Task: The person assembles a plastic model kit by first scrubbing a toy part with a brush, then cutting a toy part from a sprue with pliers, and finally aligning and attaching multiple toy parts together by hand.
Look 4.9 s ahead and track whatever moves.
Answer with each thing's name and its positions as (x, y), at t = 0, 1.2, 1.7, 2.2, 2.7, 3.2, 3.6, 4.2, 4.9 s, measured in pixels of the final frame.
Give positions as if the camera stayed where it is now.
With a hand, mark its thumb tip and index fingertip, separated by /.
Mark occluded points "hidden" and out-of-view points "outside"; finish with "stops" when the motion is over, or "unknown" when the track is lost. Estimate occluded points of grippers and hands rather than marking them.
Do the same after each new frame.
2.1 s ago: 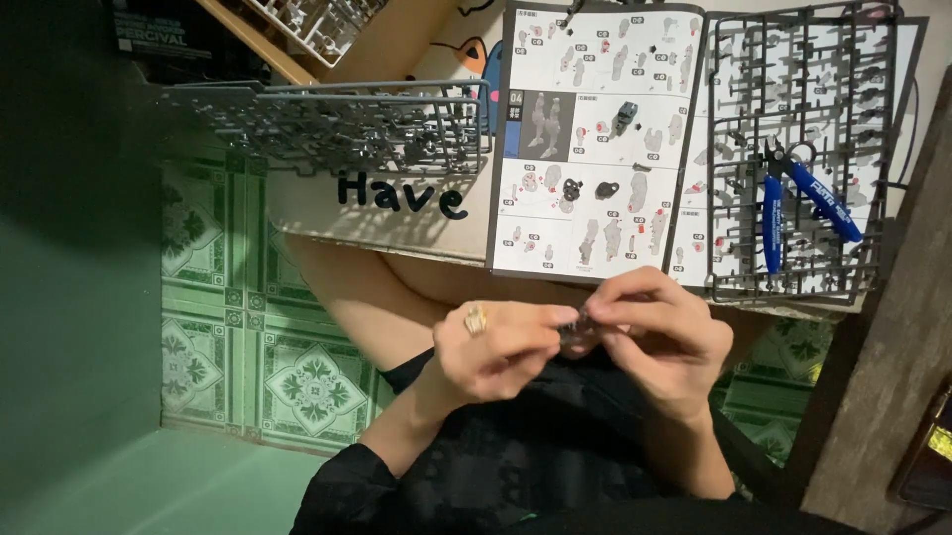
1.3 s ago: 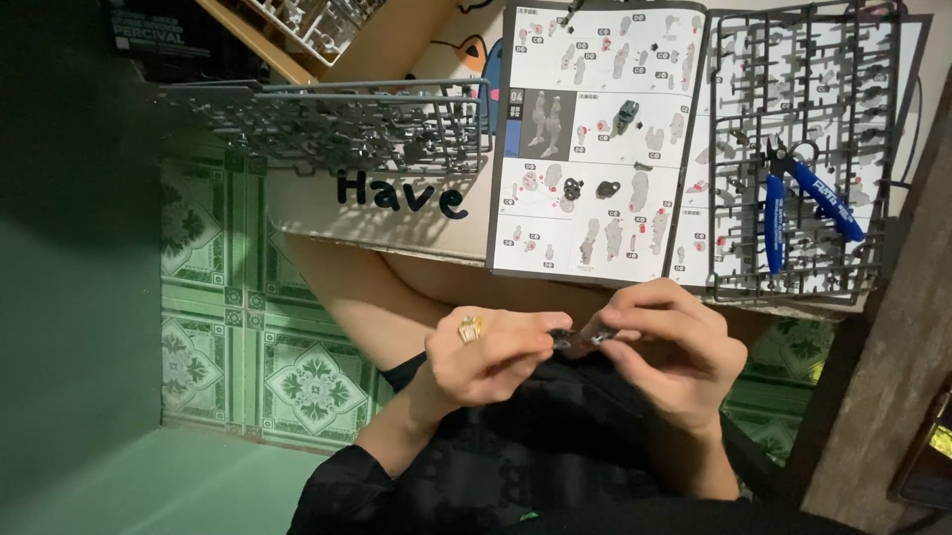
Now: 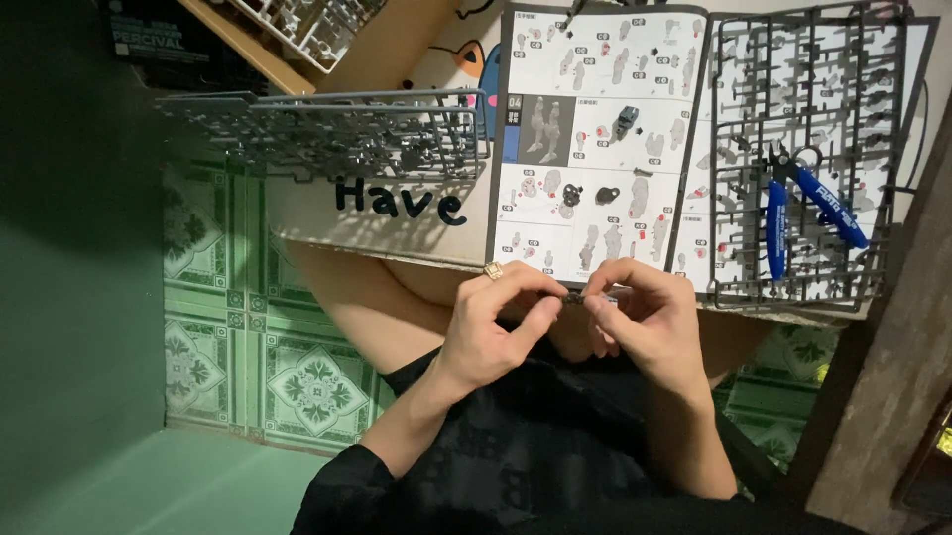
gray-blue model subassembly: (598, 299) (583, 265) (590, 238) (610, 218) (600, 230) (601, 227) (615, 219) (619, 221) (611, 231)
black plastic plate with ring hole: (570, 297) (546, 264) (542, 256) (539, 255) (542, 244) (553, 220) (536, 210) (536, 217) (558, 266)
left hand: (553, 301)/(557, 292) (541, 272)/(540, 261) (538, 262)/(534, 251) (538, 260)/(533, 252) (537, 252)/(535, 244) (551, 230)/(545, 219) (535, 222)/(533, 203) (533, 226)/(529, 209) (549, 269)/(557, 257)
right hand: (589, 299)/(591, 296) (590, 276)/(587, 249) (589, 245)/(585, 225) (615, 223)/(613, 205) (610, 235)/(602, 217) (609, 234)/(603, 216) (620, 226)/(614, 208) (627, 229)/(624, 209) (620, 236)/(620, 217)

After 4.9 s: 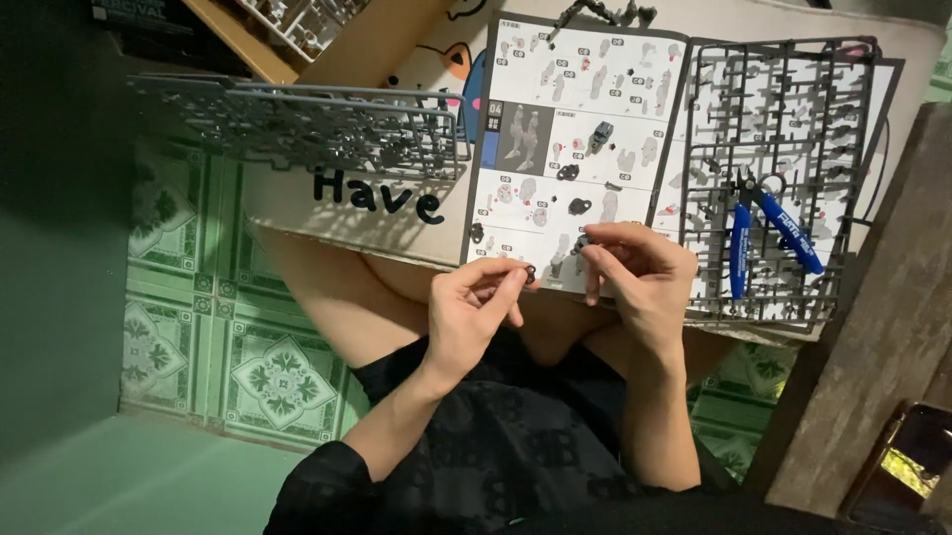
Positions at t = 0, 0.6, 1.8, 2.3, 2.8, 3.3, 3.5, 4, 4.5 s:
gray-blue model subassembly: (582, 242) (577, 244) (577, 245) (578, 245) (579, 247) (639, 226) (635, 222) (616, 226) (589, 235)
black plastic plate with ring hole: (528, 273) (530, 269) (526, 267) (524, 262) (521, 258) (512, 224) (508, 210) stops
left hand: (519, 276)/(528, 264) (525, 280)/(532, 255) (527, 281)/(531, 253) (519, 270)/(521, 254) (514, 261)/(523, 244) (508, 230)/(522, 205) (546, 217)/(548, 192) (551, 250)/(551, 239) (525, 273)/(532, 262)
right hand: (590, 248)/(591, 230) (584, 251)/(586, 233) (585, 253)/(585, 232) (585, 253)/(585, 234) (587, 252)/(586, 236) (654, 229)/(647, 210) (647, 230)/(644, 212) (620, 238)/(624, 212) (595, 246)/(606, 215)

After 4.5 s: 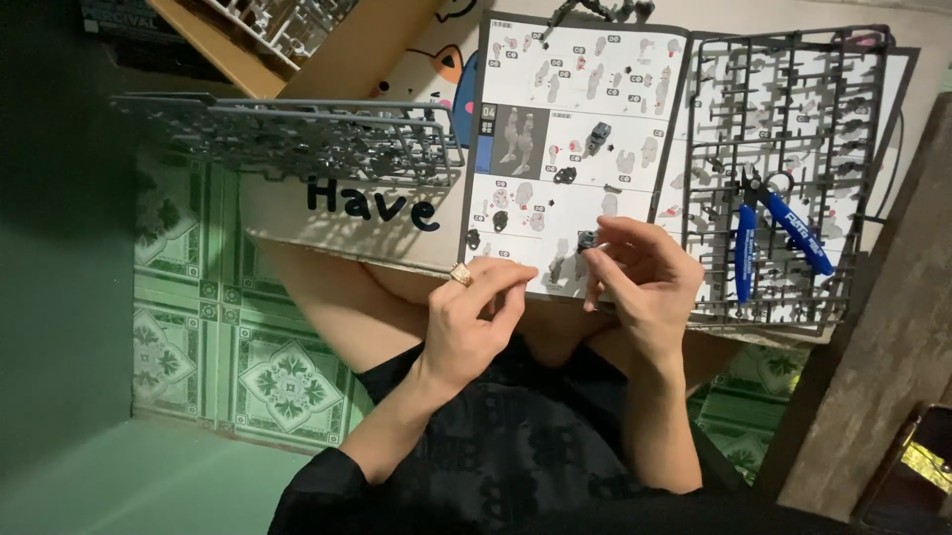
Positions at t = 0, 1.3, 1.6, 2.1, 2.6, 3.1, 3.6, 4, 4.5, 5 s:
gray-blue model subassembly: (586, 241) (569, 252) (566, 255) (566, 261) (581, 251) stops
left hand: (520, 282)/(526, 271) (557, 273)/(554, 244) (557, 274)/(557, 239) (559, 277)/(559, 245) (545, 273)/(551, 247) (541, 284)/(530, 263) (541, 288)/(531, 267) (536, 284)/(530, 264) (528, 275)/(539, 254) (540, 278)/(546, 260)
right hand: (592, 252)/(603, 220) (581, 264)/(583, 238) (578, 266)/(579, 243) (576, 269)/(573, 240) (587, 261)/(586, 241) stops

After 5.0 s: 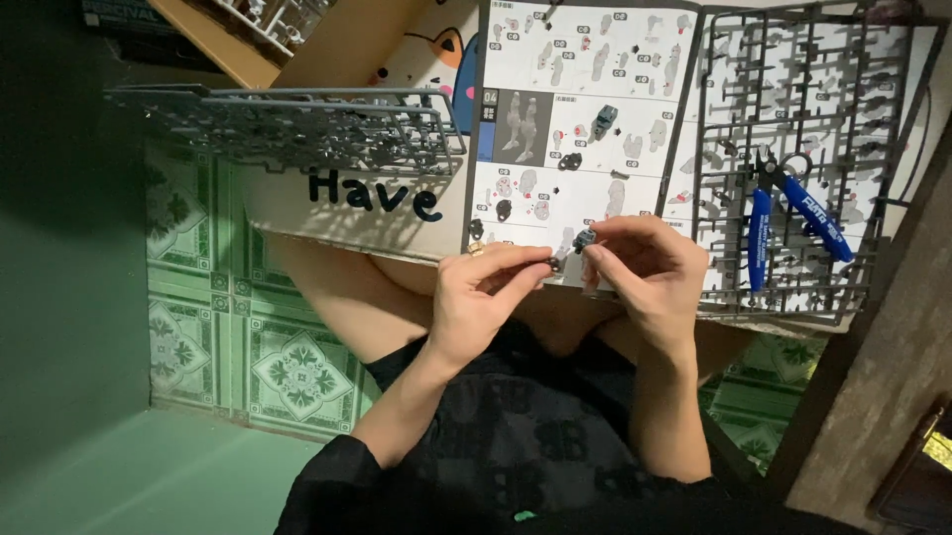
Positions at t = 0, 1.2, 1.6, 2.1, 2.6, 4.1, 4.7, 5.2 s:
gray-blue model subassembly: (585, 238) (588, 247) (589, 247) (591, 248) (589, 250) (579, 276) (582, 283) (577, 288)
black oval plastic plate with ring hole: (552, 265) (576, 258) (578, 257) (579, 256) (579, 254) (565, 284) (570, 289) (566, 293)
left hand: (541, 269)/(548, 250) (566, 266)/(569, 247) (565, 265)/(569, 249) (570, 264)/(569, 247) (573, 265)/(571, 249) (562, 281)/(560, 268) (539, 284)/(563, 260) (551, 280)/(560, 265)
right hand: (592, 248)/(596, 228) (600, 252)/(601, 237) (600, 254)/(601, 239) (600, 256)/(606, 245) (600, 259)/(603, 247) (596, 283)/(594, 265) (601, 295)/(601, 280) (595, 296)/(596, 281)

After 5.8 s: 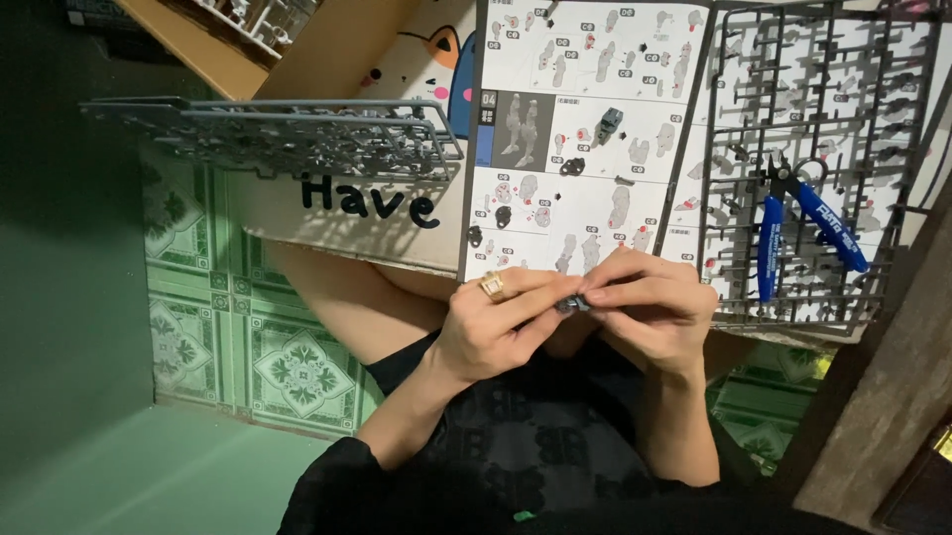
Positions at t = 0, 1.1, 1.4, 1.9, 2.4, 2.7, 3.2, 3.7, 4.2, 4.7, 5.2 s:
gray-blue model subassembly: (577, 302) (566, 302) (564, 315) (582, 331) (565, 331) (559, 341) (564, 336) (548, 345) (558, 338) (555, 338) (549, 321)
black oval plastic plate with ring hole: (565, 305) hidden hidden (566, 333) (554, 330) hidden hidden hidden (545, 335) (541, 337) (536, 322)
left hand: (556, 302)/(568, 280) (551, 311)/(557, 295) (547, 322)/(549, 307) (546, 351)/(565, 329) (548, 347)/(547, 343) (545, 359)/(542, 350) (546, 352)/(545, 341) (539, 363)/(534, 361) (541, 350)/(534, 343) (541, 341)/(531, 341) (532, 333)/(521, 328)
right hand: (593, 305)/(595, 292) (578, 308)/(568, 290) (580, 316)/(572, 301) (592, 333)/(588, 313) (584, 330)/(578, 312) (579, 334)/(568, 324) (569, 341)/(561, 324) (563, 341)/(548, 333) (566, 343)/(554, 333) (555, 346)/(543, 335) (557, 330)/(544, 310)

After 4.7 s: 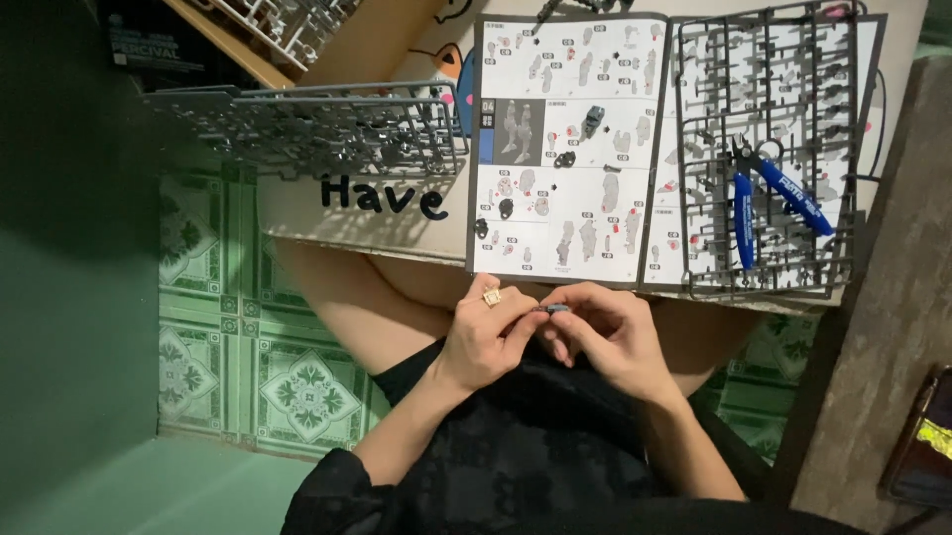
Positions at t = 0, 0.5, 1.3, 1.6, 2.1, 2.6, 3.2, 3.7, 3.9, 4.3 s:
gray-blue model subassembly: (558, 308) (551, 290) (559, 289) (576, 257) (574, 232) (576, 234) (582, 235) stops
black oval plastic plate with ring hole: (544, 308) (539, 292) (542, 288) (559, 261) (556, 234) (556, 235) (563, 236) stops
small black rounded plastic piece: (480, 229) (480, 229) (480, 229) (480, 229) (476, 229) (477, 237) (476, 243) (475, 249) (481, 227) (487, 187)
left hand: (545, 309)/(535, 310) (536, 301)/(525, 295) (541, 309)/(530, 271) (514, 278)/(505, 250) (481, 247)/(466, 218) (482, 245)/(480, 233) (462, 258)/(468, 251) (453, 248)/(459, 236) (464, 230)/(464, 214) (478, 197)/(476, 181)
right hand: (558, 317)/(546, 308) (559, 299)/(546, 283) (581, 293)/(572, 275) (592, 266)/(582, 246) (588, 239)/(577, 221) (591, 241)/(582, 224) (599, 237)/(589, 215) stops

